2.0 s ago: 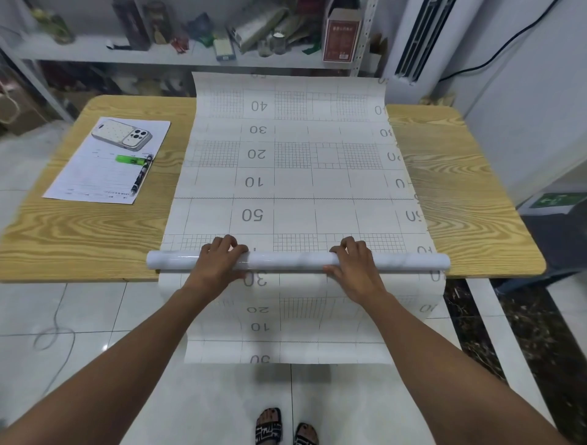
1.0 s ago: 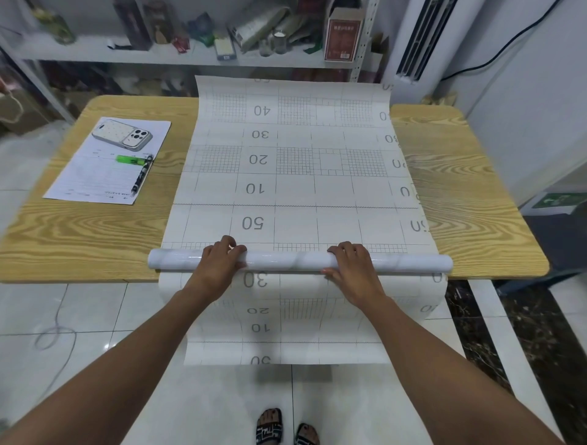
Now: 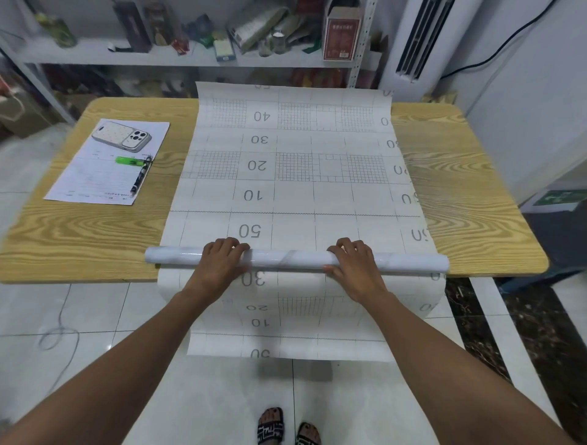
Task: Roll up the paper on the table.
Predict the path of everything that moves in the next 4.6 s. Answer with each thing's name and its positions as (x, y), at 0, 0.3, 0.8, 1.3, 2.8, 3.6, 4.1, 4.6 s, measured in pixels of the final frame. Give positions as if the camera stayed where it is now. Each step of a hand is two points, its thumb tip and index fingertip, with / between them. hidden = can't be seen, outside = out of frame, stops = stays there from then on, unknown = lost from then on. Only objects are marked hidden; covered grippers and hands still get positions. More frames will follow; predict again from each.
left hand: (236, 278)/(242, 254) (241, 282)/(245, 256) (240, 270)/(241, 253) (233, 274)/(237, 243) (238, 266)/(245, 247) (233, 264)/(245, 248) (246, 276)/(245, 250) (241, 277)/(244, 249)
right hand: (325, 264)/(330, 251) (327, 259)/(329, 244) (325, 261)/(335, 254) (320, 276)/(336, 256) (328, 261)/(336, 250) (324, 279)/(333, 259) (323, 269)/(333, 255) (324, 259)/(331, 256)

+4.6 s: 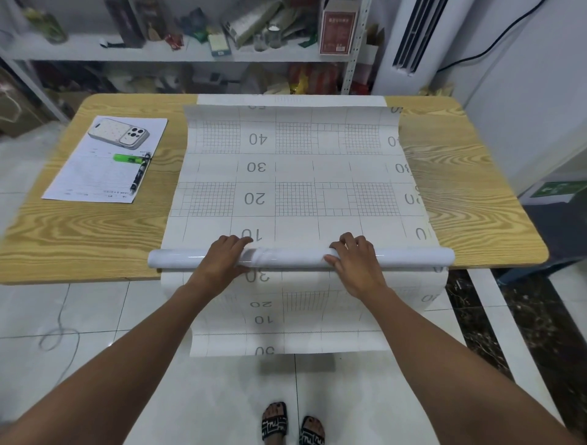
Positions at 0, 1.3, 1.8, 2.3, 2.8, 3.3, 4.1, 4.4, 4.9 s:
left hand: (246, 274)/(248, 245) (244, 250)/(245, 239) (250, 265)/(249, 246) (247, 274)/(248, 252) (243, 264)/(247, 243) (241, 255)/(242, 245) (247, 274)/(244, 245) (242, 276)/(243, 250) (242, 270)/(242, 247)
right hand: (328, 253)/(335, 250) (324, 268)/(338, 251) (328, 259)/(338, 249) (326, 252)/(336, 241) (328, 258)/(338, 250) (323, 268)/(335, 245) (327, 253)/(333, 246) (328, 254)/(333, 243) (323, 264)/(334, 246)

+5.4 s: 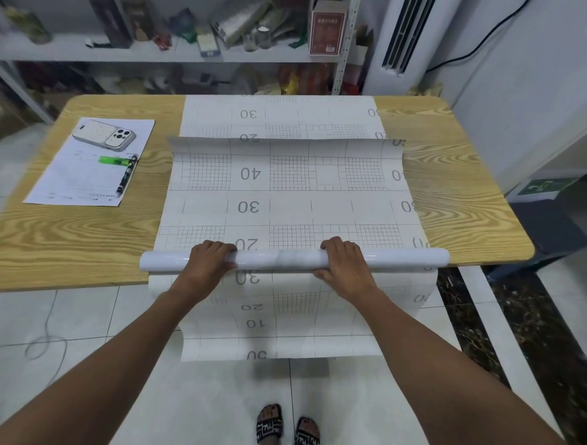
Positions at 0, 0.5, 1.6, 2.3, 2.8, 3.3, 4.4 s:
left hand: (229, 267)/(230, 253) (229, 254)/(232, 245) (235, 266)/(238, 244) (229, 264)/(233, 246) (239, 275)/(237, 246) (233, 268)/(237, 246) (231, 267)/(228, 241)
right hand: (317, 279)/(327, 255) (319, 271)/(329, 253) (317, 263)/(326, 247) (315, 269)/(328, 249) (316, 257)/(325, 244) (316, 252)/(324, 243) (315, 265)/(326, 245)

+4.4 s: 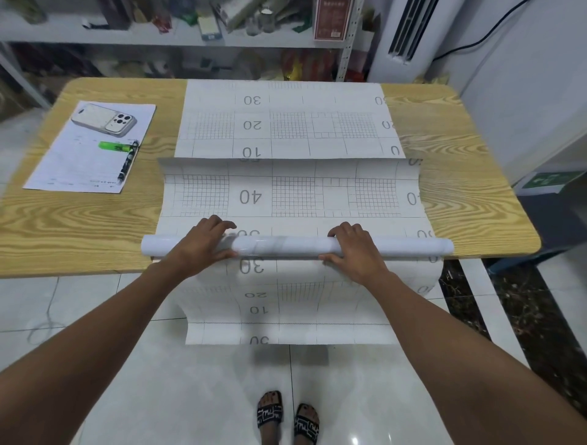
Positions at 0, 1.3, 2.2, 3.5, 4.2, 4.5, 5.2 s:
left hand: (235, 256)/(233, 230) (231, 243)/(228, 231) (238, 259)/(237, 228) (233, 243)/(234, 228) (235, 260)/(238, 230) (233, 251)/(235, 228) (233, 243)/(236, 229)
right hand: (321, 255)/(331, 236) (321, 253)/(334, 232) (323, 248)/(333, 233) (321, 253)/(333, 232) (324, 241)/(331, 228) (326, 237)/(334, 228) (323, 259)/(332, 233)

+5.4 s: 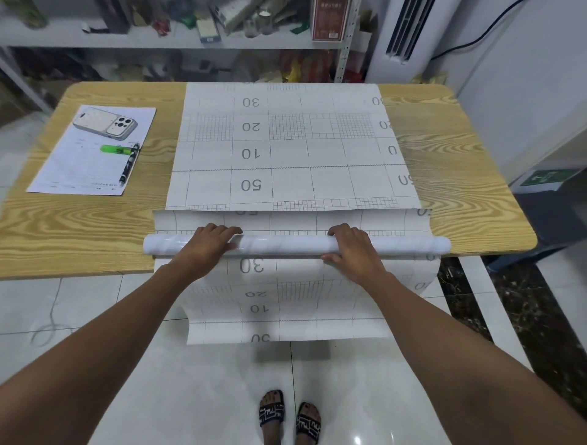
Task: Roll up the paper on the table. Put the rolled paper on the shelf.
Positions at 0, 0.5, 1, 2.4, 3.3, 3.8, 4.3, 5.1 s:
white roll of grid-backed paper: (296, 245) (294, 245) (294, 240) (292, 229) (291, 217) (295, 186) (320, 61) outside
left hand: (232, 243)/(236, 231) (234, 266)/(236, 238) (235, 246)/(237, 227) (236, 240)/(243, 218) (239, 225)/(246, 207) (228, 192)/(240, 172) (216, 81)/(232, 33) outside
right hand: (322, 256)/(331, 235) (322, 246)/(328, 232) (322, 240)/(329, 228) (324, 225)/(328, 220) (312, 230)/(321, 211) (326, 197)/(335, 179) (373, 97)/(387, 62) outside

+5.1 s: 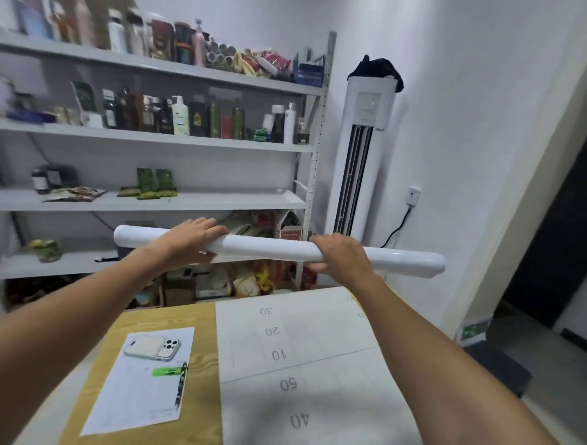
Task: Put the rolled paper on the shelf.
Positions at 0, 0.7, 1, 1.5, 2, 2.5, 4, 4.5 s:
white roll of grid-backed paper: (279, 250) (220, 219) (199, 201) (174, 187) (132, 178) (130, 174) (211, 171) (235, 178)
left hand: (207, 261)/(223, 235) (157, 230)/(170, 207) (140, 207)/(152, 187) (121, 192)/(133, 175) (90, 179)/(102, 164) (94, 175)/(104, 163) (191, 172)/(196, 168) (215, 179)/(218, 175)
right hand: (308, 261)/(314, 246) (241, 230)/(247, 211) (219, 210)/(224, 192) (188, 195)/(194, 179) (145, 189)/(152, 175) (142, 182)/(148, 170) (218, 174)/(221, 169) (242, 180)/(245, 175)

